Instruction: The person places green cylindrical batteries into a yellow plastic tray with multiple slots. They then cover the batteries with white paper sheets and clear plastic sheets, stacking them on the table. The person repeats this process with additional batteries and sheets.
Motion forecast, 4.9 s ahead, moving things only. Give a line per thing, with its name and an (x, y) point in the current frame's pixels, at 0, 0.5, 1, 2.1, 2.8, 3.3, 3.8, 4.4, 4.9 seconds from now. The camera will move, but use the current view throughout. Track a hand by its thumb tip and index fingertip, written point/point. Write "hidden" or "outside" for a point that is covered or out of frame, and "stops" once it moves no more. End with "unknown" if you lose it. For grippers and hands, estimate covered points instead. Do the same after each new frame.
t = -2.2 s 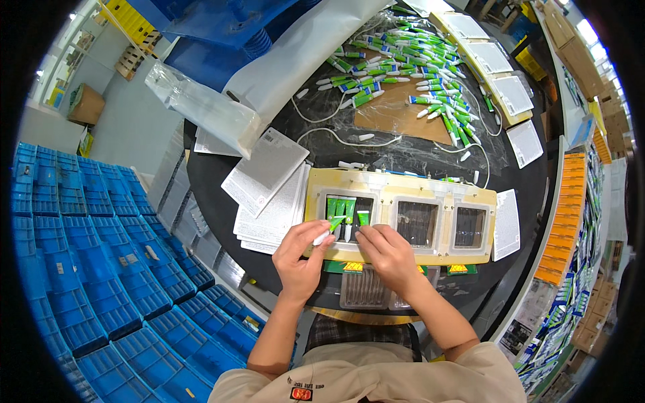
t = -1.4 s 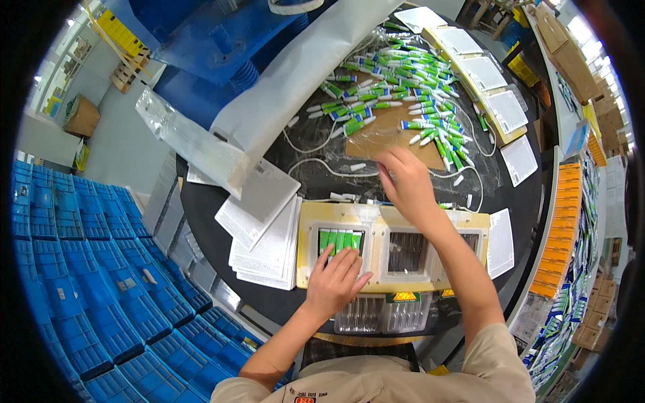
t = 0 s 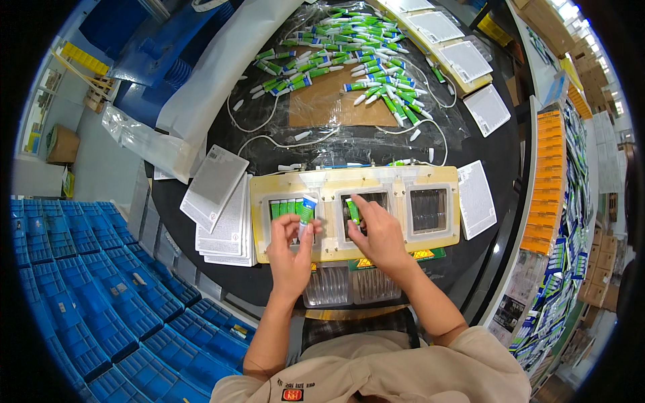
green glue tube: (306, 216) (309, 183) (341, 235) (347, 216) (346, 208) (349, 213) stops
green glue tube: (354, 213) (364, 186) (415, 233) (411, 216) (365, 218) (358, 213) stops
green glue tube: hidden hidden hidden hidden hidden (397, 115) (371, 216) (367, 212) (367, 212)
green glue tube: hidden hidden hidden hidden hidden hidden (346, 115) (378, 211) (379, 207)
green glue tube: hidden hidden hidden hidden hidden hidden hidden (394, 103) (395, 218)
left hand: (312, 226)/(303, 217) (312, 196)/(307, 188) (345, 242)/(335, 233) (344, 233)/(343, 221) (351, 250)/(348, 222) (358, 160)/(354, 144) (338, 128)/(335, 125) (381, 234)/(380, 222) (379, 234)/(375, 221)
right hand: (353, 225)/(354, 205) (365, 192)/(371, 179) (393, 219)/(401, 234) (401, 227)/(405, 199) (364, 226)/(369, 217) (392, 128)/(398, 125) (375, 228)/(376, 217) (389, 107)/(399, 106) (404, 229)/(401, 215)

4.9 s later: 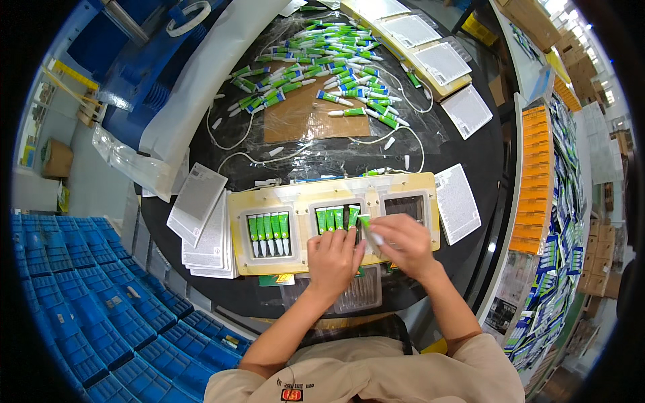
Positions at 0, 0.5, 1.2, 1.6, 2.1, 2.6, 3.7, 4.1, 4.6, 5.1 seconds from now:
green glue tube: (369, 228) (355, 215) (355, 225) stops
green glue tube: hidden hidden (379, 129) (388, 209) (390, 214) stops
green glue tube: (348, 112) (348, 112) (354, 118) (349, 170) (397, 219) (398, 214) stops
green glue tube: hidden hidden hidden (398, 114) (398, 121) (420, 216) (405, 213) stops
green glue tube: hidden hidden hidden hidden hidden hidden (402, 144) (410, 210) stops
green glue tube: hidden hidden hidden hidden hidden hidden (351, 97) (408, 225) (422, 214) (418, 207)
left hand: (357, 244)/(351, 231) (344, 253)/(340, 230) (346, 123)/(344, 114) (335, 187)/(332, 177) (397, 237)/(397, 226) (401, 238)/(402, 220) (333, 110)/(335, 106) (397, 232)/(406, 221) (418, 232)/(422, 219) (410, 238)/(408, 218)
right hand: (380, 238)/(375, 225) (358, 245)/(351, 232) (388, 146)/(389, 136) (394, 237)/(387, 224) (405, 131)/(408, 124) (423, 233)/(423, 224) (403, 155)/(400, 145) (415, 238)/(412, 224) (439, 241)/(439, 232) (414, 218)/(423, 201)

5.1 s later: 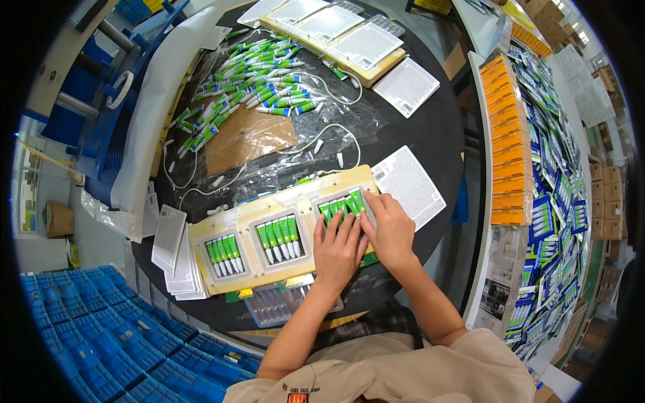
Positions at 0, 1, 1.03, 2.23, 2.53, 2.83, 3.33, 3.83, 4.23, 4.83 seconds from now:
white printed card: (168, 239) (168, 239) (168, 239) (179, 255) (223, 254) (237, 255) (239, 258) (235, 254) (234, 252) (231, 249)
white printed card: (409, 186) (409, 186) (409, 186) (399, 200) (286, 246) (290, 241) (283, 247) stops
white printed card: hidden hidden hidden hidden (410, 184) (410, 184) (410, 184) (410, 184) (414, 169) (356, 213)
left hand: (364, 235)/(356, 217) (364, 246)/(354, 210) (364, 247)/(354, 210) (180, 281)/(172, 269) (240, 277)/(232, 256) (263, 275)/(250, 254) (267, 296)/(243, 250) (245, 282)/(239, 251) (273, 289)/(242, 239) (264, 261)/(240, 231)
right hand: (362, 215)/(368, 196) (373, 220)/(374, 205) (378, 218)/(379, 203) (415, 201)/(426, 176) (303, 244)/(316, 217) (307, 240)/(320, 214) (277, 251)/(273, 219) (304, 232)/(303, 203) (422, 198)/(408, 174) (348, 251)/(344, 227)

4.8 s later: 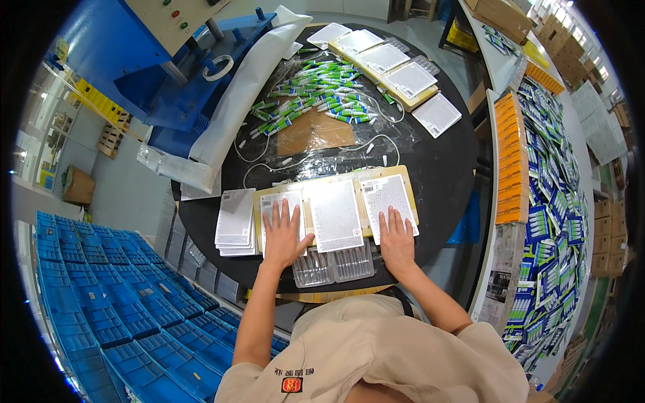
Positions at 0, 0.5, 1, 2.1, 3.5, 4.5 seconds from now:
stack of glue blister packs with white backs: hidden hidden hidden hidden (393, 194) (308, 202)
left hand: (311, 234)/(295, 206) (310, 262)/(298, 226) (317, 256)/(306, 225) (226, 278)/(233, 271) (201, 246)/(210, 237) (271, 234)/(273, 217)
right hand: (383, 232)/(382, 212) (370, 219)/(371, 189) (363, 209)/(371, 182) (475, 175)/(466, 181) (389, 233)/(389, 210) (307, 236)/(306, 214)

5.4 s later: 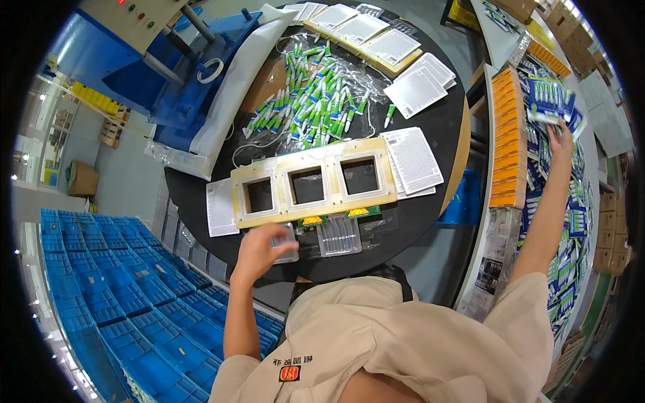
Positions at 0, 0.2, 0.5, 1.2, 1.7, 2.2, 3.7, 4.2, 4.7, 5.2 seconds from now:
clear plastic blister: (283, 243) (280, 244) (281, 240) (278, 240) (257, 195) stops
clear plastic blister: (339, 237) (339, 237) (338, 237) (326, 239) (306, 186) stops
clear plastic blister: hidden hidden hidden hidden (340, 241) (341, 239) (359, 174) stops
green glue tube: hidden hidden hidden hidden hidden hidden hidden hidden (246, 126) (227, 184)
left hand: (296, 247)/(286, 235) (289, 267)/(284, 254) (288, 265)/(287, 257) (290, 261)/(290, 259) (270, 211)/(271, 206) (276, 208)/(274, 195) (328, 259)/(328, 250) (308, 210)/(306, 204) (258, 138)/(254, 138) (241, 201)/(237, 194)
right hand: (559, 113)/(558, 115) (439, 153)/(444, 152) (335, 259)/(334, 249) (342, 255)/(346, 252) (316, 206)/(313, 202) (342, 262)/(340, 247) (367, 200)/(364, 191) (373, 204)/(371, 191) (369, 189)/(376, 164) (263, 122)/(262, 120)

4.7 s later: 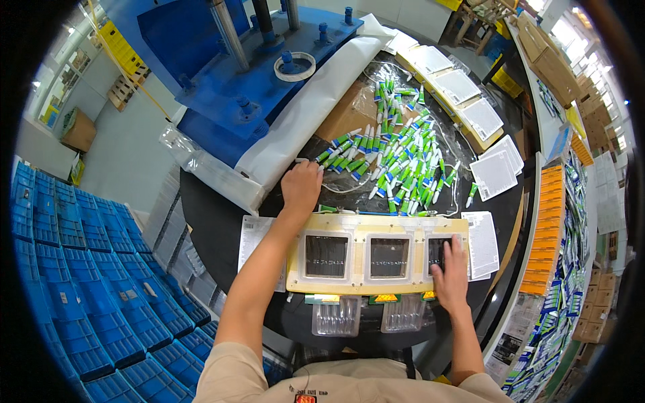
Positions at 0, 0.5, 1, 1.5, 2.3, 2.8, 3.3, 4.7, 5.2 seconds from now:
green glue tube: (322, 157) (305, 242) (309, 251) stops
green glue tube: hidden (330, 152) (325, 252) (318, 250) stops
green glue tube: hidden hidden (347, 198) (347, 198) (328, 256) (324, 251) stops
green glue tube: hidden hidden (311, 175) (311, 175) (311, 173) (336, 260) (332, 246) (332, 254) (332, 254)
green glue tube: hidden hidden (358, 153) (358, 153) (358, 153) (358, 146) (371, 175) (340, 254) (340, 254)
green glue tube: hidden hidden (341, 138) (341, 138) (341, 138) (341, 138) (341, 138) (341, 133) (385, 265)
left hand: (322, 171)/(315, 170) (298, 255)/(293, 244) (307, 278)/(310, 265) (312, 280)/(315, 268) (307, 187)/(302, 183) (336, 284)/(344, 271) (336, 279)/(334, 261) (344, 137)/(343, 125) (380, 274)/(388, 265)
right hand: (435, 265)/(450, 241) (333, 155)/(331, 151) (332, 278)/(330, 270) (318, 280)/(319, 269) (340, 279)/(329, 265) (355, 156)/(361, 152) (382, 184)/(380, 176) (380, 264)/(376, 252) (384, 194)/(392, 192)

